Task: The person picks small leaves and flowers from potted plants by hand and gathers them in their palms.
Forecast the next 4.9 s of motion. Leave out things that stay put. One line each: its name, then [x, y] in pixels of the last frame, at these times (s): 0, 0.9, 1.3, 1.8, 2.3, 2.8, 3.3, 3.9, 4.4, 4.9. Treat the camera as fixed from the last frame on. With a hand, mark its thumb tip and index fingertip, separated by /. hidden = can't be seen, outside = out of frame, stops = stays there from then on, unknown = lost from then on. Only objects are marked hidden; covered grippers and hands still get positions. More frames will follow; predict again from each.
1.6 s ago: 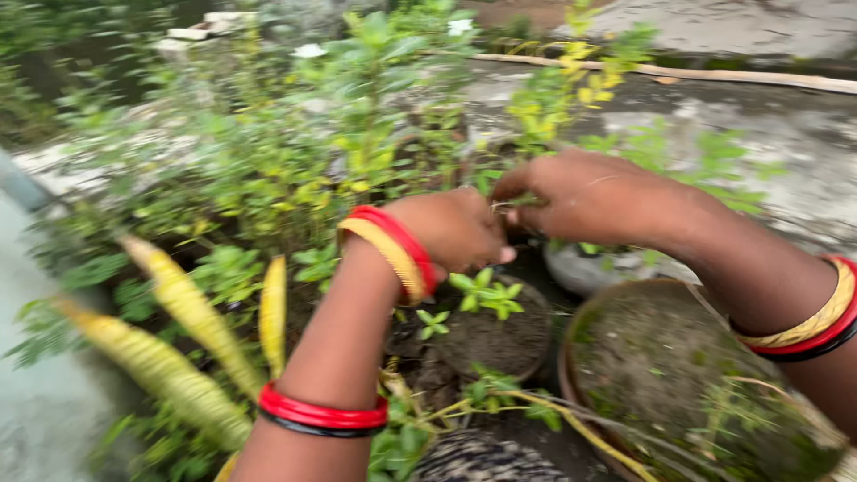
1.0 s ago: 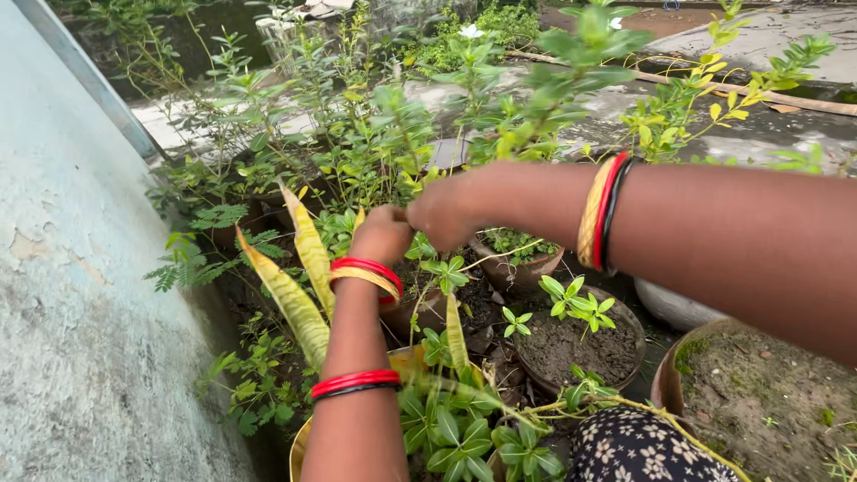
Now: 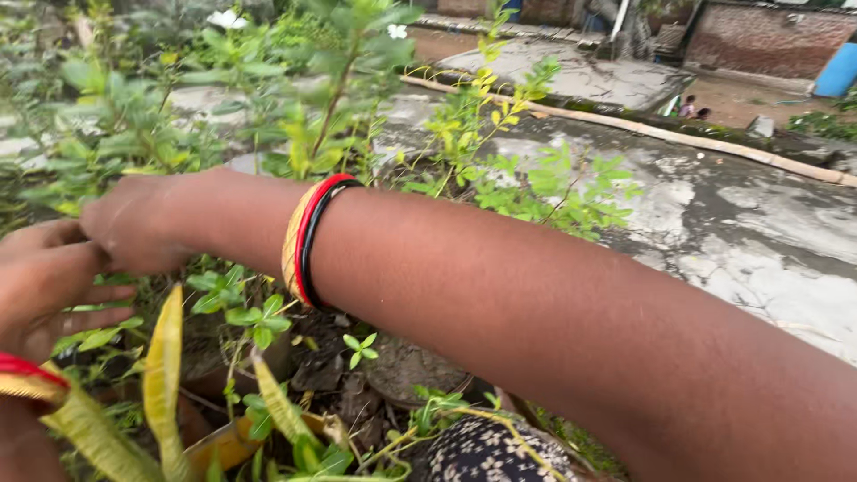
left hand: [117, 249]/[121, 239] [84, 236]/[121, 233] [69, 244]/[101, 240] [164, 238]/[169, 233] [159, 312]/[173, 309] [146, 354]/[148, 352] [146, 387]/[150, 384] [140, 373]/[134, 360] [142, 352]/[136, 355] [130, 351]/[136, 356]
right hand: [118, 263]/[123, 253] [87, 282]/[63, 244] [44, 303]/outside [124, 249]/[66, 220] [118, 287]/[91, 277] [161, 348]/[136, 343] [195, 345]/[170, 339] [217, 352]/[189, 352] [209, 357]/[181, 357] [195, 363]/[185, 355]

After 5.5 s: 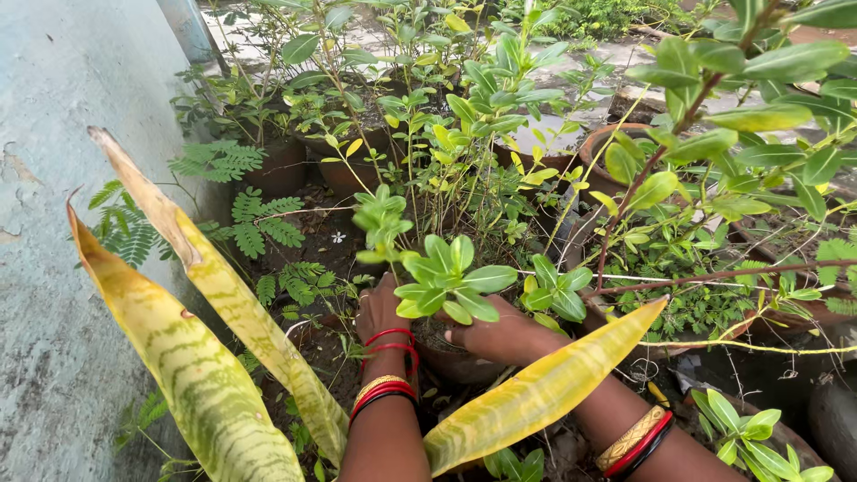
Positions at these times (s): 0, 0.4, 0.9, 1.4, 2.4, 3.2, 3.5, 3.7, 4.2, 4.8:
left hand: [408, 286]/[398, 287] [404, 294]/[395, 291] [367, 274]/[350, 254] [368, 193]/[364, 179] [519, 238]/[520, 217] [486, 218]/[449, 176] [484, 217]/[447, 178] [480, 211]/[438, 176] [484, 205]/[435, 162] [488, 204]/[484, 195]
right hand: [449, 338]/[442, 312] [447, 340]/[447, 320] [447, 327]/[440, 299] [462, 246]/[458, 214] [550, 215]/[545, 188] [505, 240]/[512, 199] [504, 238]/[503, 192] [508, 244]/[495, 203] [500, 241]/[485, 221] [503, 217]/[505, 205]

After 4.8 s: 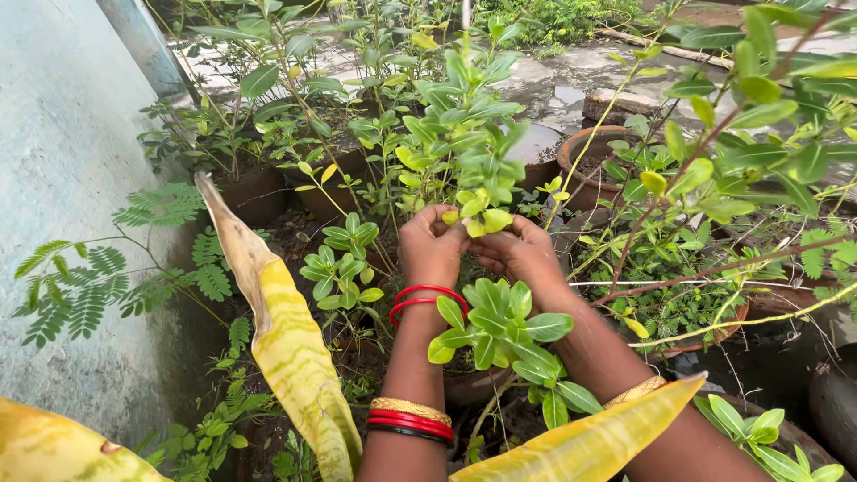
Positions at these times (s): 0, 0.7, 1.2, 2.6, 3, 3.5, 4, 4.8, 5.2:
small bunch of yellow-green leaves: [487, 221] [487, 221] [487, 221] [485, 224] [492, 222] [501, 256] [496, 257] [477, 253] [493, 231]
right hand: [482, 232]/[484, 219] [479, 237]/[478, 233] [492, 238]/[492, 237] [488, 217]/[492, 206] [490, 219]/[496, 209] [498, 231]/[490, 227] [472, 232]/[473, 229] [472, 240]/[472, 236] [489, 217]/[497, 201]

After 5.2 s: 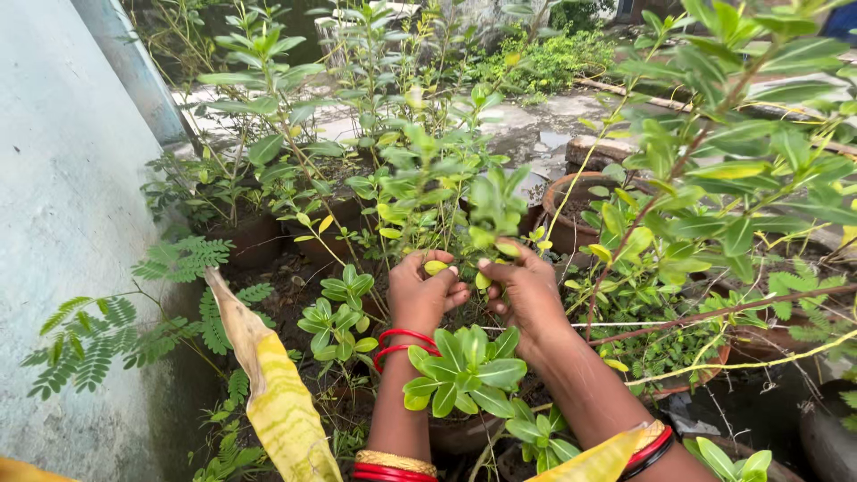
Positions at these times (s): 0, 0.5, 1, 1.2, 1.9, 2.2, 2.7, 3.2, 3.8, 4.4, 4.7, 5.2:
small bunch of yellow-green leaves: [485, 278] [516, 280] [540, 302] [546, 300] hidden hidden hidden hidden hidden hidden hidden hidden
left hand: [453, 266]/[449, 257] [470, 277]/[471, 266] [484, 293]/[492, 283] [487, 297]/[492, 284] [487, 301]/[493, 285] [485, 303]/[493, 286] [501, 316]/[509, 273] [481, 285]/[490, 277] [487, 288]/[490, 286] [485, 291]/[487, 289] stops
right hand: [481, 264]/[489, 248] [511, 259]/[510, 245] [536, 269]/[537, 259] [542, 268]/[547, 252] [543, 255]/[551, 234] [545, 256]/[541, 247] [523, 269]/[533, 257] [503, 286]/[499, 274] [502, 285]/[498, 272] [497, 289]/[492, 273] [502, 287]/[495, 273] [495, 281]/[494, 278]

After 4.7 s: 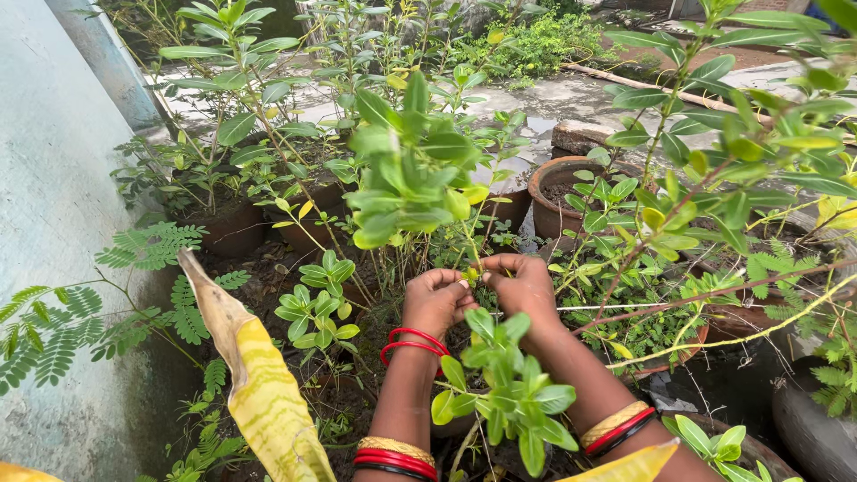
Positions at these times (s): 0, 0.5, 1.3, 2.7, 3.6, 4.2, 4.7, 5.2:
small bunch of yellow-green leaves: hidden hidden hidden hidden [459, 278] [444, 307] [410, 313] hidden
left hand: [465, 281]/[465, 278] [462, 279]/[464, 279] [467, 280]/[469, 281] [458, 279]/[461, 275] [448, 280]/[455, 285] [434, 278]/[444, 284] [397, 283]/[405, 290] [359, 301]/[346, 288]
right hand: [483, 277]/[476, 262] [476, 271]/[475, 267] [477, 272]/[479, 273] [485, 264]/[497, 239] [459, 285]/[452, 274] [453, 298]/[431, 264] [451, 294]/[436, 286] [405, 341]/[389, 305]

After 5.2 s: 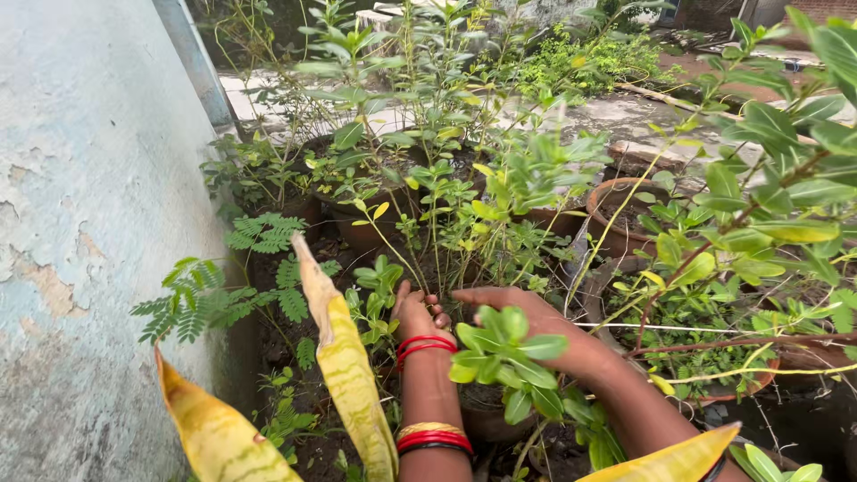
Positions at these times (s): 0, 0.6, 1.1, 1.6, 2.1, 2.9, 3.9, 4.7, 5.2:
left hand: [419, 294]/[406, 280] [397, 285]/[399, 281] [404, 291]/[399, 277] [407, 286]/[399, 280] [431, 274]/[431, 273] stops
right hand: [474, 332]/[458, 298] [387, 293]/[394, 274] [377, 274]/[400, 272] [414, 296]/[412, 297] [452, 281]/[444, 264] [441, 273]/[441, 269] [443, 276]/[448, 278] [450, 268]/[457, 269] [444, 273]/[453, 262]

